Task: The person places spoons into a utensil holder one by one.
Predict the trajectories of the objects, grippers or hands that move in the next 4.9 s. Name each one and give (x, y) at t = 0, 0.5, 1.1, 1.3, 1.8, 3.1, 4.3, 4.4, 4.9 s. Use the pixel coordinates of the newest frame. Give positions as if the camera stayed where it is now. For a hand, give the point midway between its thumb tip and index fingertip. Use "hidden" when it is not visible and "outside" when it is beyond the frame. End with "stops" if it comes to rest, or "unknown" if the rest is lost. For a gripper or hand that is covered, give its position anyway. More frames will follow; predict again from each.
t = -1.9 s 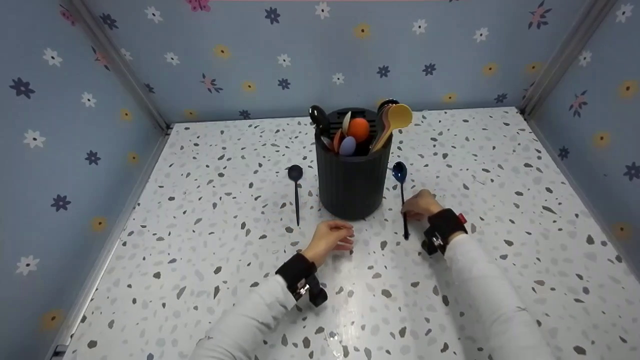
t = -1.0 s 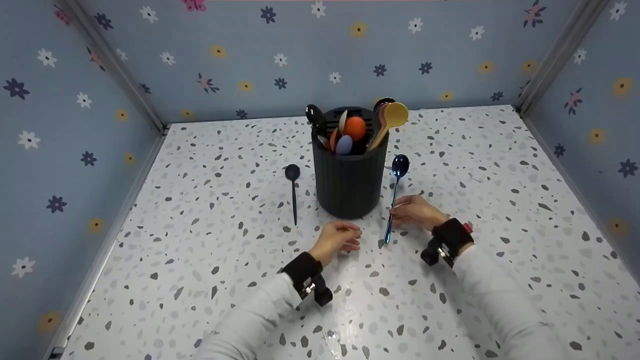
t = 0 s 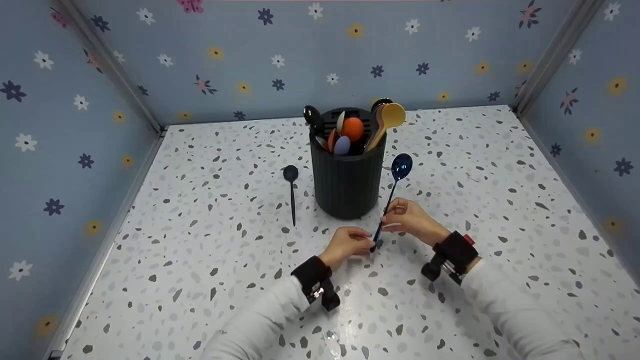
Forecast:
shiny blue metal spoon: (391, 195) (389, 193) (404, 182) (403, 176) (403, 147) (405, 83) (391, 116) stops
left hand: (365, 236) (369, 235) (370, 228) (368, 222) (362, 196) (360, 129) (344, 146) (340, 150) (322, 167)
right hand: (378, 212) (377, 210) (379, 182) (381, 176) (381, 152) (381, 87) (385, 127) (386, 131) (384, 149)

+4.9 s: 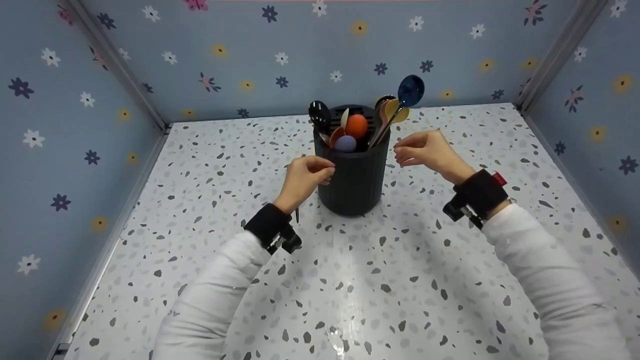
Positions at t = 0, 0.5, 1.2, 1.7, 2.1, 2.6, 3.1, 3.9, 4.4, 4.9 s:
matte black spoon: (297, 213) (297, 213) (297, 213) (297, 213) (297, 213) (296, 187) (297, 189) (301, 191) (309, 193) (318, 193)
left hand: (326, 164) (312, 176) (298, 184) (298, 186) (290, 187) (288, 193) (290, 195) (296, 204) (307, 207) (319, 210)
right hand: (388, 146) (384, 163) (377, 186) (374, 196) (373, 199) (373, 204) (374, 207) (368, 210) (363, 213) (348, 223)

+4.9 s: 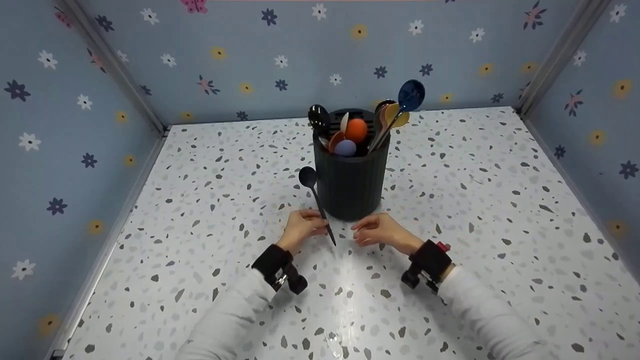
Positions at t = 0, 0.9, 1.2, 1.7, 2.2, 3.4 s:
matte black spoon: (318, 201) (331, 205) (334, 202) (341, 188) (349, 149) (361, 100)
left hand: (318, 214) (330, 218) (332, 214) (336, 192) (344, 151) (353, 101)
right hand: (348, 228) (337, 233) (340, 230) (346, 220) (355, 184) (358, 129)

